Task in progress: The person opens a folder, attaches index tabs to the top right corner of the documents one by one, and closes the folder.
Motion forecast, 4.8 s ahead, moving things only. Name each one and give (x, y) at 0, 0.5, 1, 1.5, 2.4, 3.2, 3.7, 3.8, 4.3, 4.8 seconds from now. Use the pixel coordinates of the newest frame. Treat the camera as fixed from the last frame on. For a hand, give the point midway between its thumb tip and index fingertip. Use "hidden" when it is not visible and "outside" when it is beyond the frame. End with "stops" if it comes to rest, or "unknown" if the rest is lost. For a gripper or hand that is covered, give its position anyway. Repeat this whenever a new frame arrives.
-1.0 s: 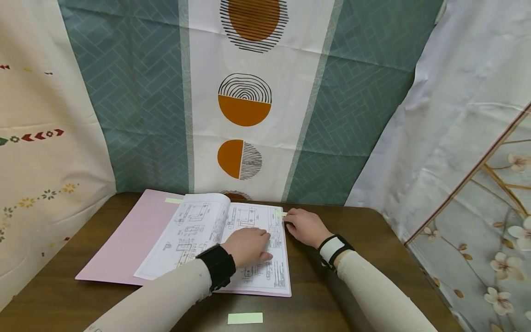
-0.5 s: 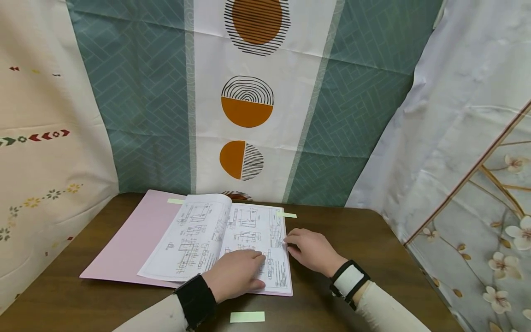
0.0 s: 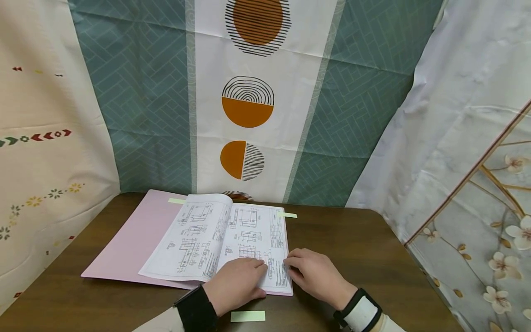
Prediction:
left hand: (263, 286) (262, 289) (260, 292) (260, 292) (259, 293) (255, 283) (256, 278) (257, 278) (257, 274) (256, 271)
right hand: (284, 270) (285, 283) (285, 286) (285, 285) (285, 284) (286, 282) (287, 275) (286, 274) (286, 274) (284, 261)

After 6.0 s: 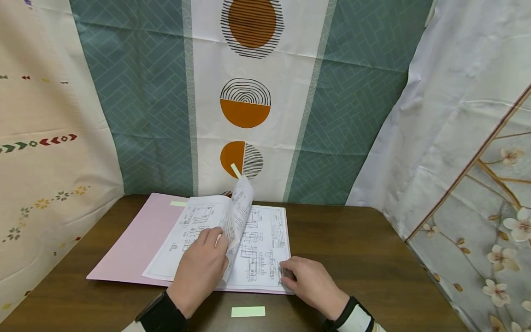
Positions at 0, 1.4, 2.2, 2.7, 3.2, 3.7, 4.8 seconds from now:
technical drawing page: (238, 221) (201, 229) (195, 233) stops
left hand: (220, 248) (207, 255) (218, 262) (223, 272) (218, 271) (220, 270) (244, 307)

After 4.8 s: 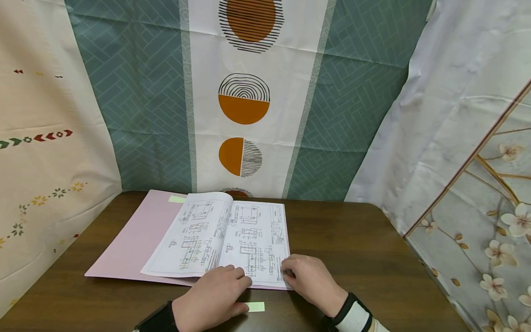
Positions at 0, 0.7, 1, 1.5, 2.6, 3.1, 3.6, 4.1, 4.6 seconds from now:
pad of green index tabs: (255, 307) (255, 307) (255, 307) (253, 307) (256, 306) (261, 295) (265, 255) (259, 248) (259, 249)
left hand: (244, 304) (245, 314) (244, 313) (243, 313) (245, 310) (250, 298) (257, 260) (250, 253) (252, 253)
right hand: (281, 278) (281, 277) (281, 278) (280, 278) (279, 277) (280, 277) (276, 269) (267, 249) (259, 252)

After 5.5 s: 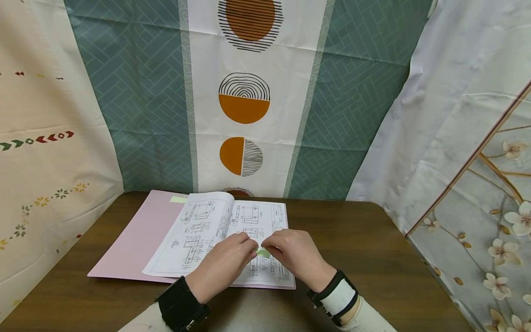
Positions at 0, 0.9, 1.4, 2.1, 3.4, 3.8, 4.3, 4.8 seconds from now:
pad of green index tabs: (262, 253) (261, 257) (261, 267) (258, 271) (260, 296) (258, 298) (251, 297) (251, 297)
single green index tab: hidden hidden (260, 250) (261, 249) (270, 240) (269, 239) (272, 243) (279, 238)
left hand: (254, 254) (255, 260) (257, 264) (254, 264) (253, 297) (250, 302) (253, 295) (255, 264)
right hand: (262, 250) (260, 254) (261, 252) (265, 248) (274, 240) (274, 241) (274, 243) (283, 242)

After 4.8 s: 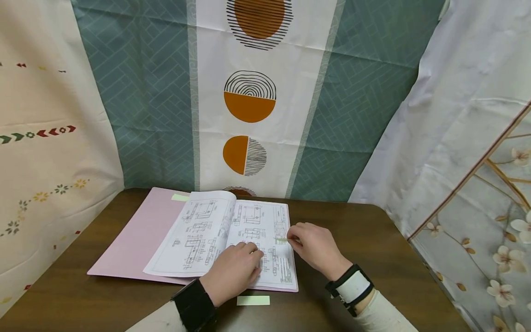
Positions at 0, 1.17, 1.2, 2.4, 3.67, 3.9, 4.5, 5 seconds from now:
single green index tab: (282, 240) (289, 218) (288, 217) (284, 206) (284, 210) stops
left hand: (258, 265) (254, 271) (254, 271) (255, 271) (256, 273) (255, 270) (275, 232) (281, 225)
right hand: (286, 243) (292, 219) (292, 218) (288, 207) (288, 214) stops

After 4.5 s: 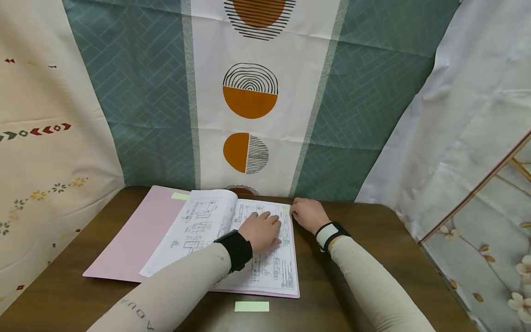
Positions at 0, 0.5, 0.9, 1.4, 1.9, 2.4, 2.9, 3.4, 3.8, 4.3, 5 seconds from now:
left hand: (276, 233) (284, 226) (285, 223) (285, 220) (285, 222) (285, 219) (275, 228) (262, 243) (260, 263) (259, 282) (257, 285)
right hand: (290, 214) (290, 214) (290, 214) (291, 214) (290, 214) (290, 214) (290, 216) (290, 223) (290, 236) (290, 252) (289, 277)

